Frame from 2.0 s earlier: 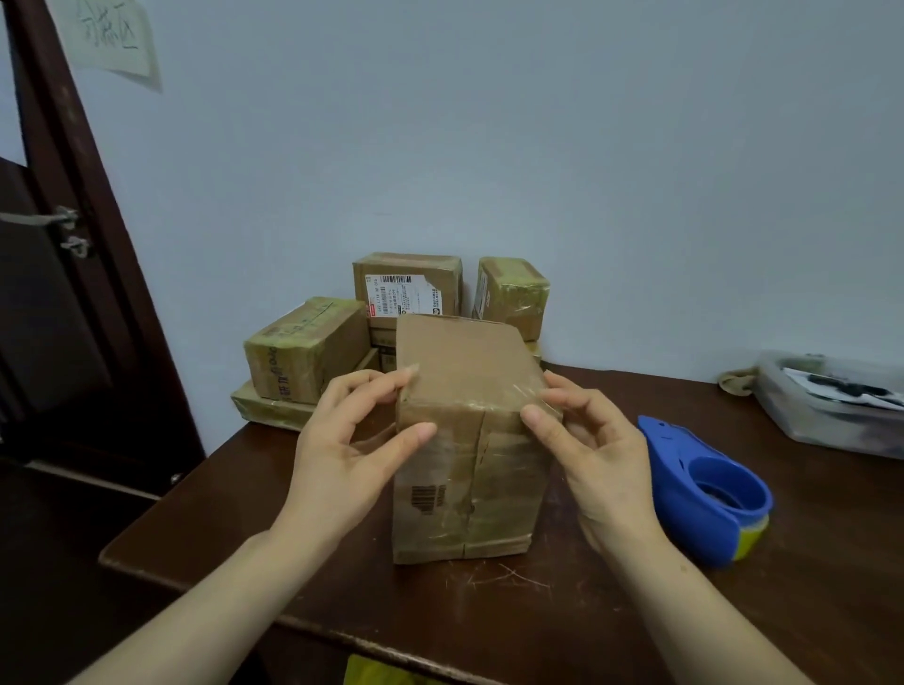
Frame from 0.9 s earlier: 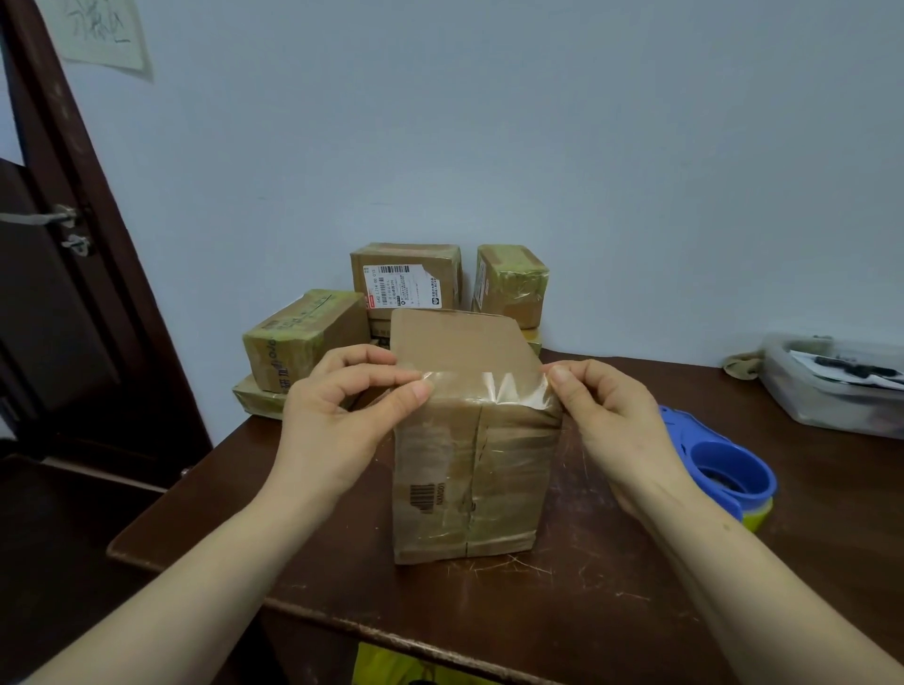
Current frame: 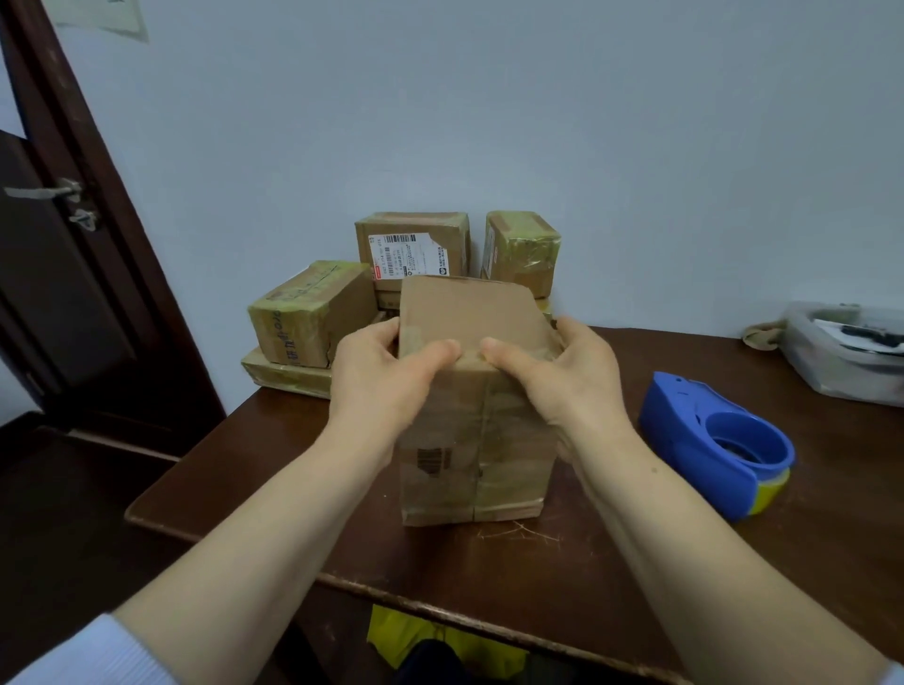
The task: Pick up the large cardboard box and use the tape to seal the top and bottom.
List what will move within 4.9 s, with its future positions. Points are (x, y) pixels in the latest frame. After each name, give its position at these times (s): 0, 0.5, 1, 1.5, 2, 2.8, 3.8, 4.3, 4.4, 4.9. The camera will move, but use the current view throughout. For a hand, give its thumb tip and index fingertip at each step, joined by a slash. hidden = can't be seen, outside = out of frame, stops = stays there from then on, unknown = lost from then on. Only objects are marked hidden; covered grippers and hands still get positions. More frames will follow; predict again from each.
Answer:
left hand: (460, 336)/(450, 322) (472, 319)/(465, 348) (412, 313)/(410, 379) (406, 310)/(431, 363) (415, 329)/(426, 354) (405, 309)/(385, 371) (459, 375)/(469, 346) (430, 374)/(458, 350) (435, 384)/(456, 338) (397, 319)/(400, 345)
right hand: (478, 337)/(526, 312) (484, 335)/(537, 301) (560, 346)/(566, 323) (568, 337)/(553, 326) (530, 337)/(548, 329) (549, 329)/(532, 337) (495, 374)/(485, 357) (527, 377)/(520, 362) (567, 387)/(564, 342) (509, 302)/(508, 305)

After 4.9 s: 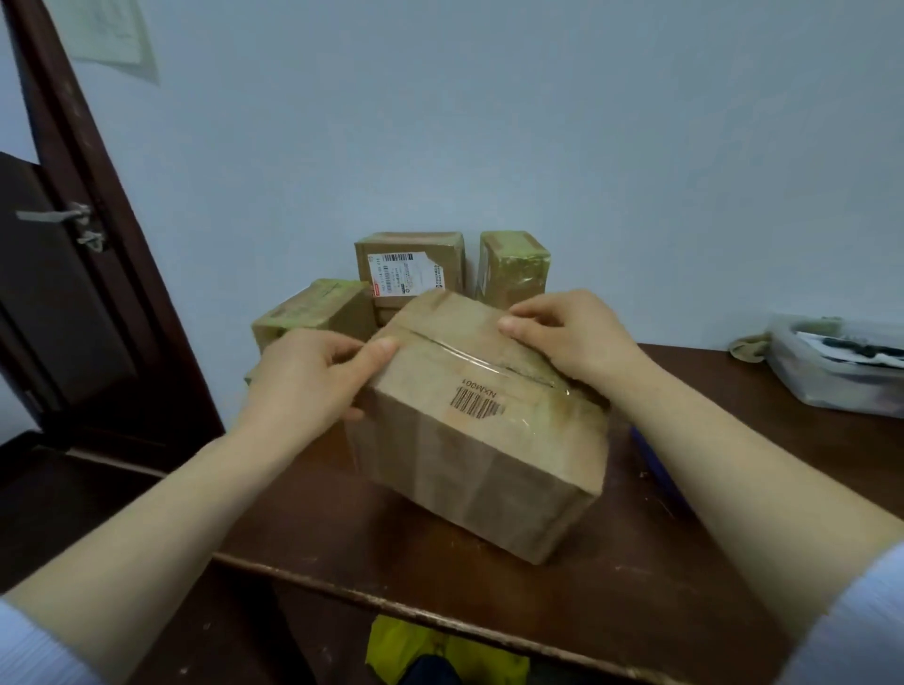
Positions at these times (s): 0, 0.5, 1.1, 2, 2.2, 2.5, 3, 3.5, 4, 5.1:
large cardboard box: (477, 424) (470, 468) (478, 458) (490, 468) stops
blue tape dispenser: (655, 466) (655, 466) (655, 466) (735, 371) (769, 323) (759, 324) (745, 331) (731, 326) stops
left hand: (395, 335)/(398, 359) (428, 382)/(430, 345) (499, 385)/(427, 369) (567, 313)/(563, 326) (580, 251)/(593, 327) (639, 229)/(647, 293) (638, 249)/(634, 272) (616, 259)/(618, 279) (608, 271)/(621, 274) (621, 224)/(615, 253)
right hand: (500, 319)/(499, 322) (439, 402)/(429, 370) (602, 379)/(600, 358) (707, 387)/(728, 387) (811, 326)/(770, 331) (877, 371)/(777, 350) (839, 386)/(742, 366) (828, 379)/(738, 365) (850, 371)/(748, 350) (838, 366)/(740, 340)

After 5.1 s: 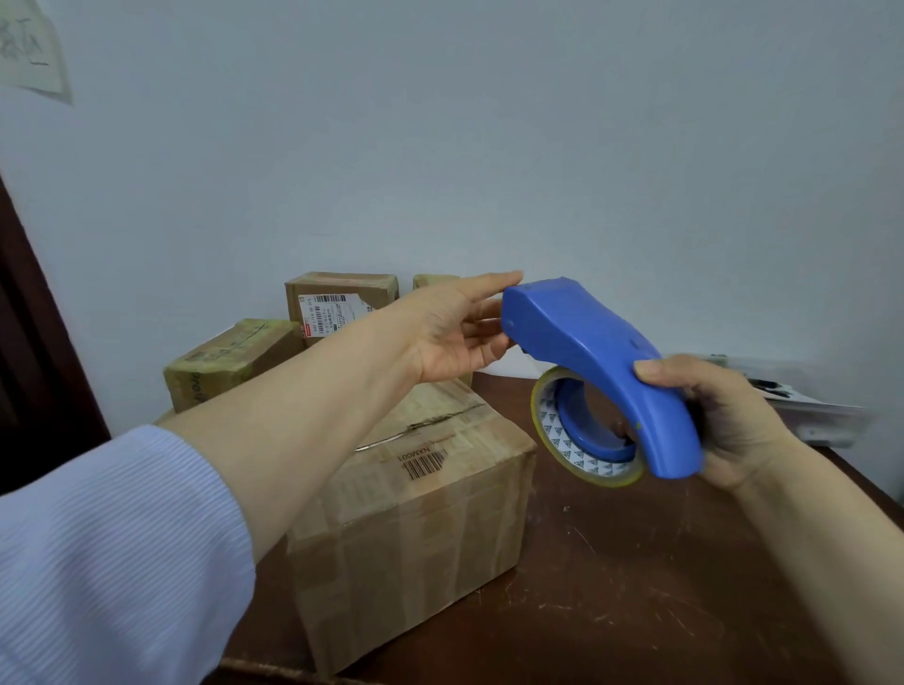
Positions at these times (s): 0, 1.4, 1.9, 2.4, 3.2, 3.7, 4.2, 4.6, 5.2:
blue tape dispenser: (602, 377) (599, 443) (596, 451) (596, 457) (583, 463) (583, 477) (635, 574) (609, 536) (617, 504)
left hand: (525, 280)/(522, 306) (450, 345)/(440, 357) (445, 355)/(437, 362) (450, 377)/(420, 373) (490, 459)/(474, 393) (484, 487)/(467, 371) (482, 476)/(464, 369) (531, 461)/(462, 378) (514, 449)/(460, 382)
right hand: (680, 416)/(619, 388) (609, 433)/(595, 458) (588, 461)/(594, 468) (641, 478)/(589, 481) (611, 450)/(591, 400) (561, 530)/(576, 393) (630, 658)/(610, 479) (593, 559)/(561, 446) (572, 505)/(547, 454)

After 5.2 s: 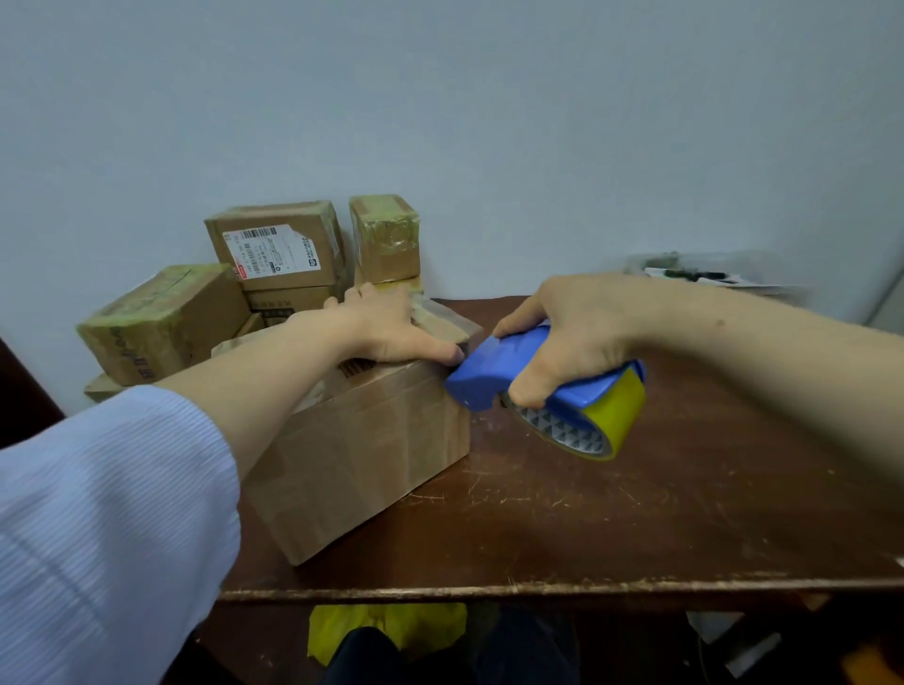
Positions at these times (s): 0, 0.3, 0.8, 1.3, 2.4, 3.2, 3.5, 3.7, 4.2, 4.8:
large cardboard box: (356, 424) (380, 435) (386, 441) (369, 419) (234, 335) (196, 303) (231, 308) (222, 303) (248, 322) (213, 334)
blue tape dispenser: (548, 388) (571, 389) (612, 414) (556, 368) (467, 356) stops
left hand: (461, 361)/(404, 303) (477, 361)/(406, 293) (459, 354)/(393, 300) (477, 339)/(398, 296) (314, 271)/(260, 287) (297, 269)/(292, 288) (297, 284)/(289, 286) (264, 285)/(276, 296) (277, 331)/(280, 320) (263, 332)/(240, 322)
right hand: (509, 398)/(486, 356) (506, 394)/(496, 359) (539, 428)/(545, 408) (543, 398)/(548, 328) (301, 276)/(386, 252) (325, 249)/(393, 247) (367, 256)/(395, 254) (396, 251)/(396, 263) (412, 292)/(414, 281) (370, 316)/(379, 291)

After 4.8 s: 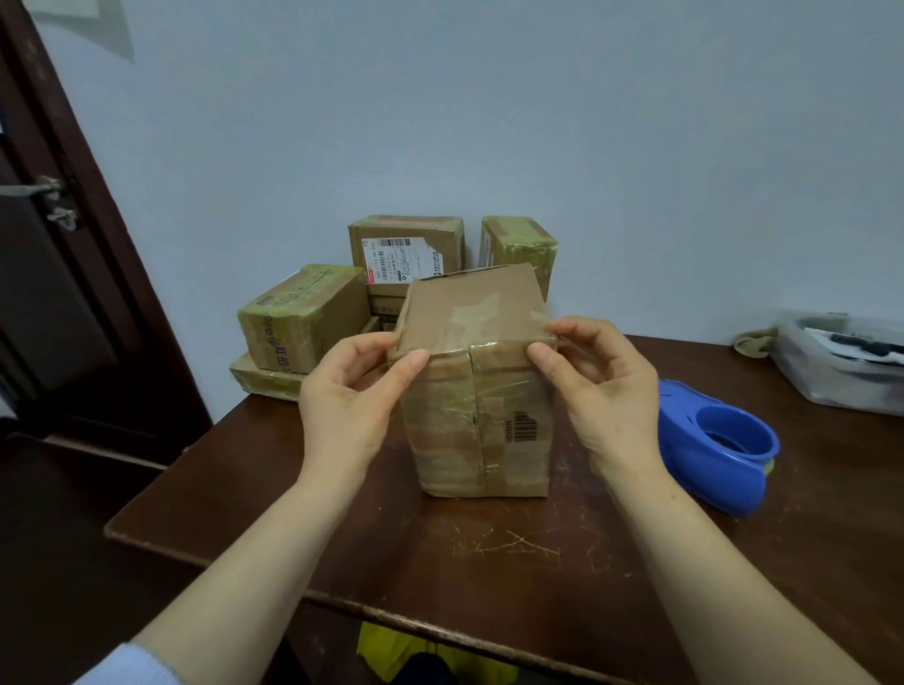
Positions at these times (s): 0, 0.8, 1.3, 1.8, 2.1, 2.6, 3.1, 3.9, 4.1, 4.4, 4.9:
large cardboard box: (476, 381) (483, 381) (484, 384) (487, 383) (485, 382) (499, 401) (498, 411) (497, 401) (497, 402) (500, 399) (514, 399)
left hand: (427, 351)/(401, 335) (423, 323)/(402, 315) (416, 314)/(420, 353) (417, 315)/(413, 356) (449, 318)/(430, 347) (463, 268)/(471, 284) (489, 345)/(493, 317) (449, 409)/(463, 359) (491, 382)/(471, 366) (459, 414)/(456, 368) (497, 470)/(474, 391)
right hand: (530, 350)/(548, 326) (520, 310)/(538, 295) (534, 318)/(541, 299) (542, 306)/(542, 315) (494, 320)/(524, 308) (522, 226)/(542, 265) (502, 342)/(482, 331) (547, 395)/(507, 361) (496, 398)/(497, 367) (542, 383)/(533, 351) (554, 475)/(555, 423)

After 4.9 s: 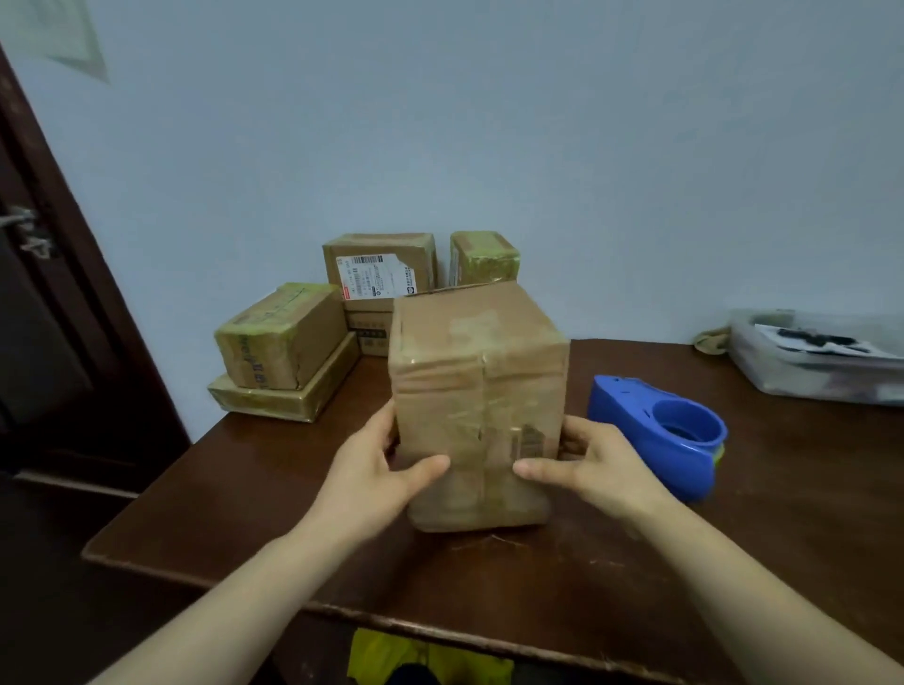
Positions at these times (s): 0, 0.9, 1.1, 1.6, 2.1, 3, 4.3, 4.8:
large cardboard box: (479, 403) (591, 283) (574, 315) (567, 320) stops
small taped box with dark printed lettering: (281, 335) (281, 335) (281, 335) (281, 335) (276, 333) (288, 334) (399, 305) (405, 328)
flat taped cardboard box: (285, 393) (285, 393) (285, 393) (285, 393) (289, 394) (292, 401) (375, 388) (375, 388)
long brown box with black print: (370, 332) (370, 332) (370, 332) (370, 332) (374, 331) (334, 308) stops
left hand: (459, 468)/(436, 396) (576, 240)/(560, 257) (562, 268)/(539, 253) (297, 255)/(277, 239) (249, 317)/(212, 355) (266, 306)/(280, 343) (433, 297)/(391, 275) (555, 347)/(532, 331)
right hand: (513, 470)/(515, 422) (623, 244)/(624, 261) (608, 275)/(606, 298) (443, 289)/(434, 272) (398, 338)/(432, 320) (322, 322)/(326, 352) (494, 366)/(496, 338) (639, 449)/(660, 448)

